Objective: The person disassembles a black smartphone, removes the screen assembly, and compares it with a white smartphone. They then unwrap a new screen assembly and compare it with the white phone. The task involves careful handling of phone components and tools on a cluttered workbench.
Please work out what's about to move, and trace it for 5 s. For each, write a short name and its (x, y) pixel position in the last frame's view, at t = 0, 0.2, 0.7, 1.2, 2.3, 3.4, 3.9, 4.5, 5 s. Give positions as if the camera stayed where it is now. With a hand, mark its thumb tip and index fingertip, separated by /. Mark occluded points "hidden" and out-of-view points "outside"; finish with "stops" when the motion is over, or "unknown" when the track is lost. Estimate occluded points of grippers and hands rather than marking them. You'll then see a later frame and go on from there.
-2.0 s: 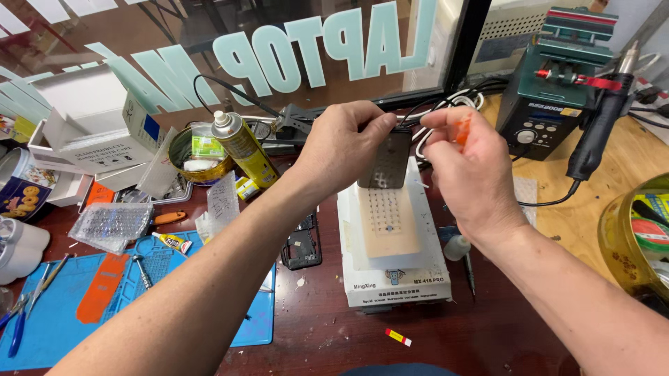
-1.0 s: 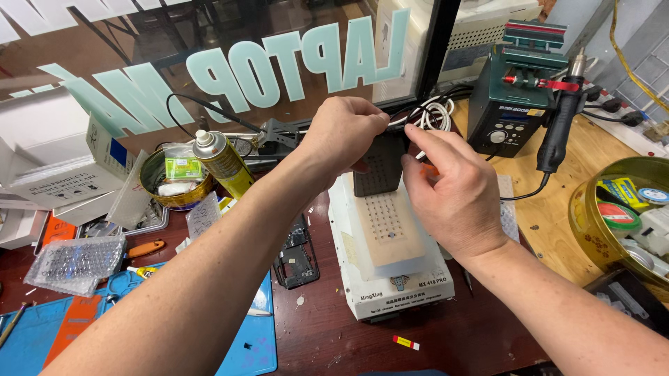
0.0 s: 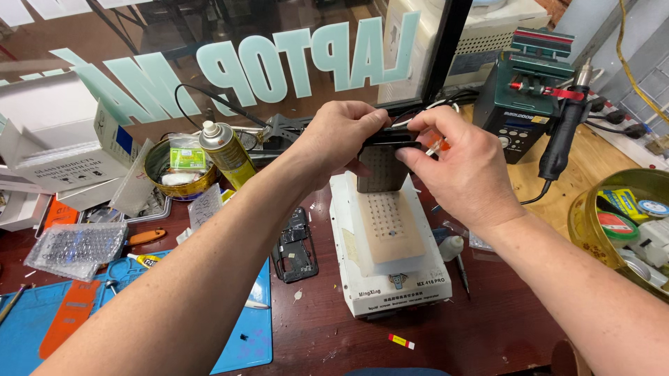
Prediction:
black phone screen assembly: (383, 164) (383, 163) (390, 169) (398, 161) (388, 167) (392, 165) (393, 166) (392, 172) (399, 167)
phone body with exposed internals: (385, 156) (385, 155) (385, 166) (393, 159) (378, 163) (383, 176) (382, 182) stops
left hand: (387, 112)/(392, 128) (383, 107)/(391, 125) (395, 130)/(397, 128) (395, 159)/(385, 99) (406, 177)/(362, 110) (417, 183)/(381, 123) (412, 190)/(381, 126) (396, 204)/(378, 120) (402, 202)/(364, 112)
right hand: (401, 150)/(415, 128) (404, 150)/(416, 136) (381, 163)/(416, 128) (398, 163)/(411, 107) (421, 216)/(419, 208) (402, 225)/(406, 226) (405, 224)/(404, 222) (404, 215)/(399, 200) (402, 208)/(414, 207)

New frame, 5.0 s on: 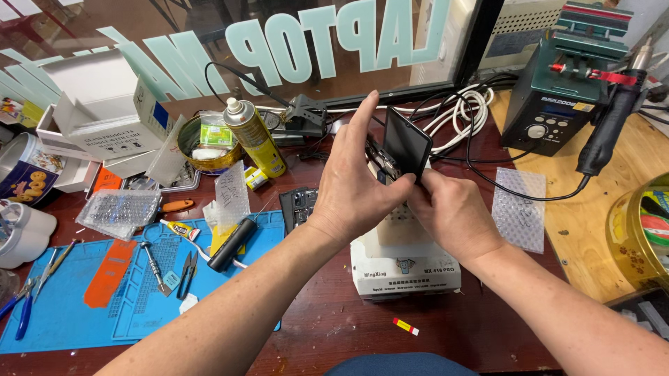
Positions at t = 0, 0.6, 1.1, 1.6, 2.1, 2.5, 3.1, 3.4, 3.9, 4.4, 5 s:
black phone screen assembly: (407, 147) (410, 147) (398, 159) (404, 155) (414, 144) (415, 144) (404, 148) (409, 149) (407, 151) (385, 171) (374, 183)
phone body with exposed internals: (384, 164) (380, 168) (369, 181) (366, 180) (361, 179) (360, 179) (365, 178) (363, 180) (364, 181) (368, 183) (365, 195)
left hand: (406, 182)/(370, 90) (411, 187)/(364, 99) (398, 202)/(341, 121) (400, 202)/(343, 138) (396, 200)/(348, 151) (397, 199)/(347, 150) (402, 201)/(352, 153) (398, 203)/(351, 154) (398, 204)/(351, 155) (396, 205)/(350, 149) (381, 208)/(352, 174)
right hand: (409, 189)/(421, 189) (412, 185)/(429, 195) (411, 190)/(420, 198) (412, 187)/(423, 196) (418, 179)/(425, 197) (419, 179)/(425, 197) (416, 180)/(431, 194) (415, 183)/(421, 185) (407, 180)/(415, 192) (413, 183)/(392, 180) (399, 177)/(398, 182)

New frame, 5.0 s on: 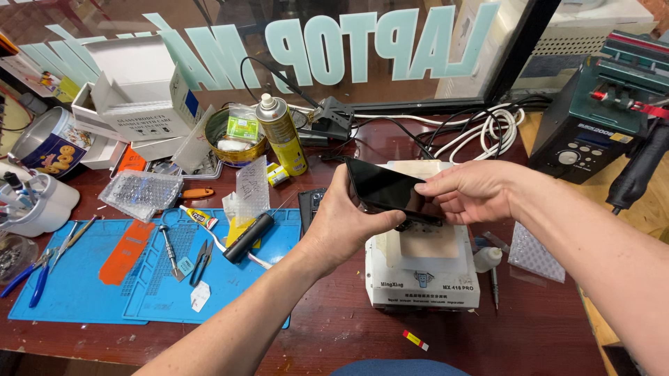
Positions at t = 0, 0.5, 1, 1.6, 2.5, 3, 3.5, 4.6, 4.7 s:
black phone screen assembly: (395, 191) (395, 188) (401, 176) (406, 168) (427, 162) (449, 140) (421, 158) (343, 132) (350, 139)
phone body with exposed internals: (387, 203) (388, 199) (385, 192) (387, 187) (388, 183) (341, 185) (284, 255) (288, 274) (288, 274)
left hand: (403, 217)/(374, 180) (402, 209)/(374, 173) (397, 200)/(367, 165) (402, 191)/(368, 158) (387, 181)/(360, 152) (316, 142)/(312, 158) (311, 230)/(280, 234) (317, 121)/(377, 128) (317, 119)/(377, 123)
right hand: (420, 187)/(418, 192) (425, 184)/(421, 186) (443, 178)/(432, 177) (445, 180)/(440, 183) (460, 176)/(446, 178) (476, 163)/(453, 162) (473, 167)/(447, 156) (406, 157)/(401, 111) (412, 144)/(397, 121)

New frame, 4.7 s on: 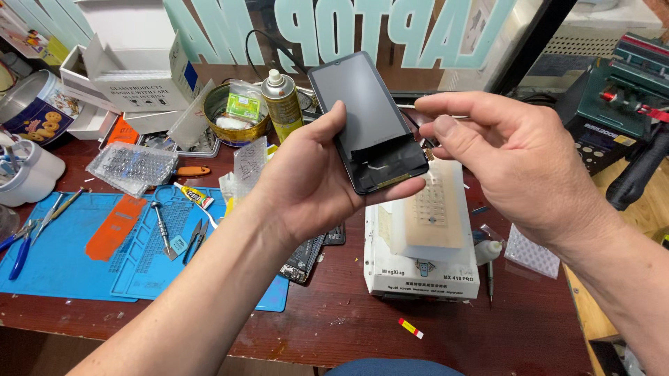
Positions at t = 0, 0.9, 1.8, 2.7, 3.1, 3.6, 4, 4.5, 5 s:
black phone screen assembly: (367, 123) (389, 128) (391, 114) (391, 124) (393, 130) (394, 127) (399, 136) (393, 139) (396, 144)
left hand: (335, 100)/(396, 109) (342, 88)/(421, 109) (377, 197)/(411, 120) (393, 164)/(407, 134) (379, 143)/(404, 141) (396, 179)/(408, 157) (377, 150)/(402, 157) (390, 180)/(404, 166) (377, 159)/(402, 167)
right hand: (435, 133)/(418, 108) (420, 161)/(414, 155) (407, 172)/(402, 165) (432, 148)/(428, 103) (436, 138)/(425, 116) (415, 173)/(407, 143) (424, 145)/(415, 152) (448, 125)/(416, 150) (432, 158)/(409, 150)

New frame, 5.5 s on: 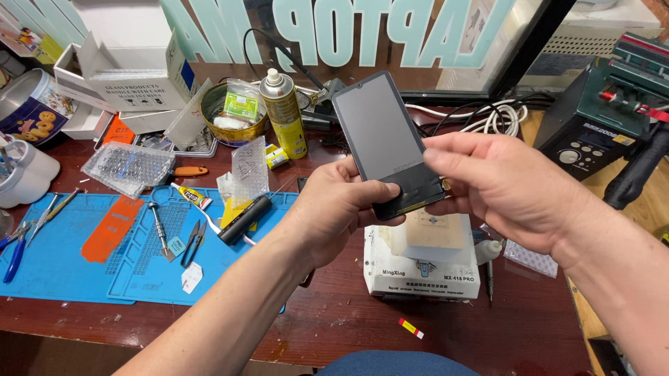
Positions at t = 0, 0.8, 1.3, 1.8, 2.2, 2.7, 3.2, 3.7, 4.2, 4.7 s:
black phone screen assembly: (388, 145) (393, 149) (398, 155) (400, 156) (402, 153) (402, 153) (402, 156) (404, 158) (393, 169) (366, 170)
left hand: (393, 185)/(397, 171) (391, 186)/(401, 176) (389, 183)/(405, 177) (388, 183)/(402, 176) (387, 192)/(399, 175) (386, 195)/(399, 173) (386, 195)/(400, 176) (386, 197)/(400, 179) (396, 208)/(391, 183) (338, 183)/(357, 187)
right hand: (429, 159)/(405, 152) (426, 172)/(410, 166) (435, 170)/(415, 170) (438, 171)/(416, 168) (439, 170)/(416, 166) (438, 172)/(418, 168) (438, 175)/(418, 171) (437, 177)/(415, 174) (414, 201)/(405, 194) (400, 188)/(387, 196)

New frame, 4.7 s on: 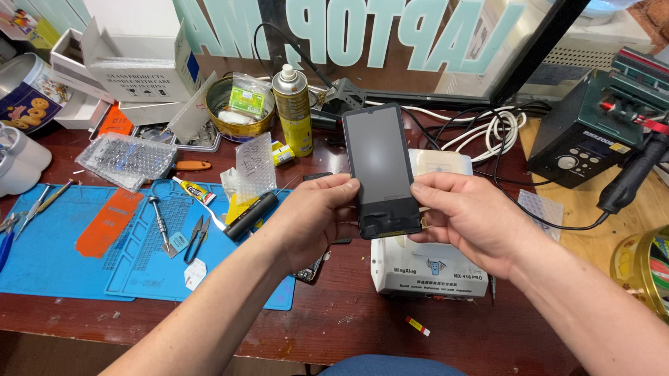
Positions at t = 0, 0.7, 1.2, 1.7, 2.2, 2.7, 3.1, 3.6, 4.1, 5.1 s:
black phone screen assembly: (382, 171) (264, 173) (313, 184) (262, 191) (181, 219) (66, 222) (35, 230) (82, 221) (48, 209) (26, 212)
phone body with exposed internals: (310, 267) (310, 267) (310, 267) (310, 267) (310, 267) (310, 267) (300, 232) (303, 233) (296, 228) (176, 168)
left hand: (353, 183)/(371, 188) (311, 196)/(324, 191) (317, 197)/(328, 186) (270, 221)/(276, 209) (213, 249)/(222, 245) (117, 257)/(125, 253) (87, 266)/(82, 258) (114, 252)/(119, 249) (120, 228)/(123, 222) (178, 154)/(197, 145)
right hand: (415, 190)/(401, 198) (366, 180)/(355, 186) (365, 198)/(352, 195) (378, 189)/(366, 195) (319, 241)/(317, 245) (236, 230)/(240, 234) (277, 239)/(308, 215) (276, 250)/(319, 215) (283, 253)/(325, 210) (223, 156)/(182, 160)

